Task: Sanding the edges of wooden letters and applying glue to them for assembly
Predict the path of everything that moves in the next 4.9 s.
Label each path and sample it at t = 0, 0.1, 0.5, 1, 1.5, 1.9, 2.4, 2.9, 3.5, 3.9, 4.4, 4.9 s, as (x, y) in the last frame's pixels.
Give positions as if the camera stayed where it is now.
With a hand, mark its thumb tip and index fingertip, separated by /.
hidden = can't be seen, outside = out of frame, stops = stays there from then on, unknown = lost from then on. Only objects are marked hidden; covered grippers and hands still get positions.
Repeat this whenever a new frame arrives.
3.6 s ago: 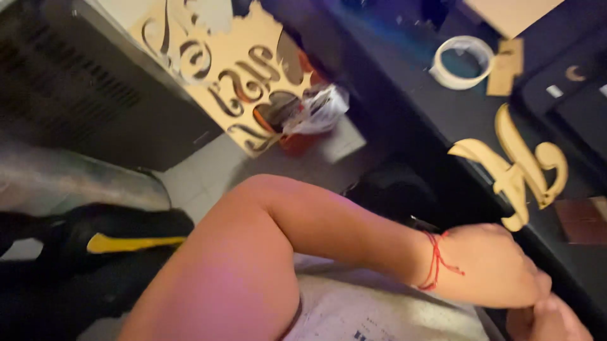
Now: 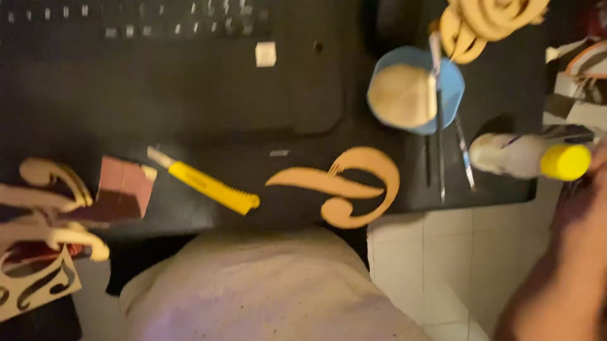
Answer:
wooden script letter P: (346, 187) (346, 187) (346, 187) (355, 195) (348, 196) (353, 191) (347, 193) (349, 193) (354, 197) (363, 204) (369, 210) (377, 209)
right hand: (599, 196)/(576, 198) (562, 224)/(559, 223) (399, 281)/(392, 279) (380, 278)/(373, 276) (378, 268)/(373, 265) (373, 269)/(369, 265) (387, 255)/(388, 241) (387, 245)/(396, 228) (376, 248)/(394, 224) (388, 247)/(395, 221) (389, 274)/(397, 228) (391, 277)/(404, 234)

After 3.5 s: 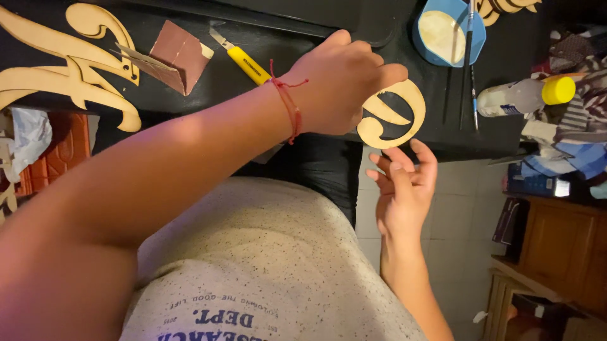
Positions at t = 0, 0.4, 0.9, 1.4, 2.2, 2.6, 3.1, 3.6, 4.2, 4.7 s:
wooden script letter P: (386, 113) (388, 127) (401, 119) (410, 116) (452, 82) (494, 84) (544, 122) (570, 171) (577, 183) (571, 218)
left hand: (356, 98)/(376, 90) (356, 126)/(392, 102) (360, 102)/(386, 99) (368, 88)/(409, 84) (417, 119)/(418, 91) (447, 141)/(463, 89) (479, 197)/(519, 115) (493, 216)/(528, 162) (495, 210)/(525, 170) (483, 198)/(519, 172)
right hand: (398, 161)/(413, 145) (410, 157)/(414, 142) (422, 158)/(427, 130) (422, 164)/(433, 134) (449, 136)/(443, 129) (452, 145)/(467, 125) (466, 177)/(510, 164) (481, 201)/(537, 189) (481, 201)/(527, 194) (526, 235)/(539, 219)

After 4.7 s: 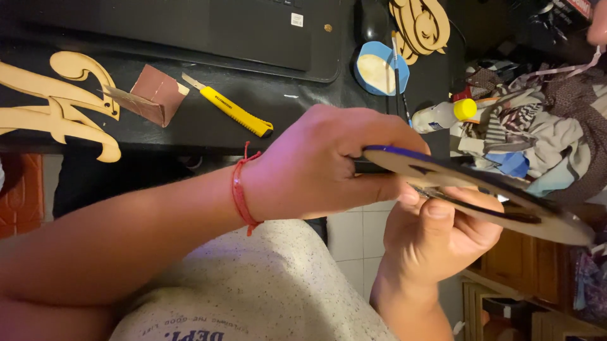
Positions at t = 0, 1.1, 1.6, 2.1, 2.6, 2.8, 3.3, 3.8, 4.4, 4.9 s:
wooden script letter P: (469, 192) (404, 109) (402, 113) (415, 173) (386, 274) (390, 276) (427, 241) (412, 148) (347, 126) (348, 122)
left hand: (404, 179)/(421, 157) (386, 154)/(362, 136) (386, 158)/(364, 145) (386, 170)/(383, 154) (377, 209)/(396, 213) (379, 210)/(400, 213) (394, 195)/(409, 186) (370, 165)/(396, 109) (336, 145)/(342, 126) (335, 131)/(344, 88)
right hand: (438, 205)/(449, 195) (389, 162)/(389, 152) (397, 167)/(392, 159) (387, 180)/(394, 164) (398, 227)/(423, 223) (406, 228)/(426, 218) (405, 227)/(414, 194) (388, 166)/(391, 159) (372, 155)/(371, 142) (366, 158)/(374, 140)

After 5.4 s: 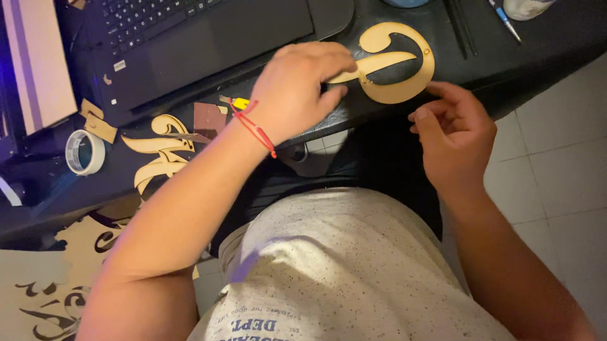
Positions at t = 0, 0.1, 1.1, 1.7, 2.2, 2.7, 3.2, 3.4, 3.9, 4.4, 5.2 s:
left hand: (342, 90)/(356, 69) (344, 93)/(360, 71) (321, 202)/(316, 200) (274, 194)/(265, 202) (281, 186)/(269, 192) (307, 190)/(297, 194) (307, 210)/(323, 194) (300, 212)/(310, 188) (238, 216)/(238, 213) (173, 189)/(165, 199) (172, 188)/(148, 149)
right hand: (423, 108)/(429, 86) (421, 110)/(424, 91) (326, 191)/(322, 192) (276, 225)/(264, 210) (282, 197)/(275, 191) (329, 197)/(320, 186) (347, 197)/(335, 182) (330, 213)/(321, 218) (321, 210)/(309, 192) (286, 231)/(277, 215) (257, 234)/(249, 221)

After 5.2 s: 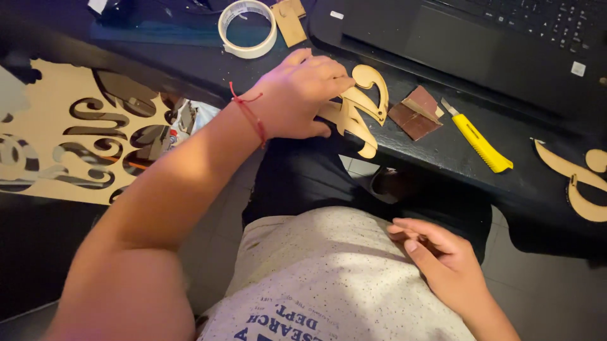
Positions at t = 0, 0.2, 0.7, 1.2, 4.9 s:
wooden script letter H: (353, 106) (358, 110) (346, 108) (361, 156) hidden
folded reddish-brown sandpaper: (415, 113) (415, 113) (415, 113) (415, 113) (312, 76)
left hand: (324, 135)/(349, 86) (332, 128)/(353, 90) (322, 131)/(349, 89) (338, 179)/(376, 148) (394, 153)/(391, 95)
right hand: (408, 241)/(396, 223) (410, 241)/(398, 223) (406, 237)/(393, 219) (408, 229)/(396, 200) (379, 335)/(366, 316)

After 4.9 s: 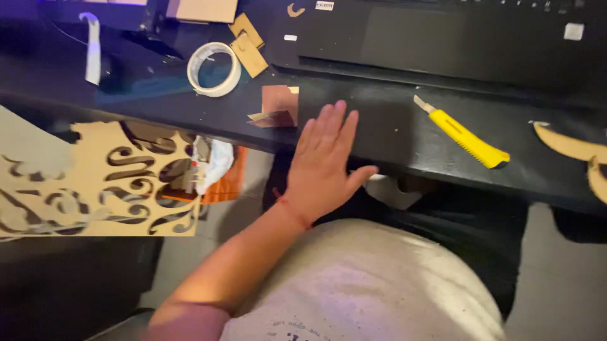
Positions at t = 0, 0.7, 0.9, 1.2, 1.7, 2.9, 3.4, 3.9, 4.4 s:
yellow utility knife: (463, 134) (463, 134) (463, 134) (463, 134) (443, 128) (432, 134) stops
left hand: (375, 169)/(354, 113) (307, 179)/(292, 155) (313, 194)/(299, 164) (386, 219)/(399, 212) (547, 177)/(578, 162) (548, 156)/(570, 169) (547, 155)/(565, 167) (556, 163)/(568, 164) (553, 158)/(565, 164)
right hand: outside (445, 261)/(446, 234) (479, 238)/(501, 212) (481, 252)/(490, 227) (496, 250)/(503, 229) (606, 212)/outside stops

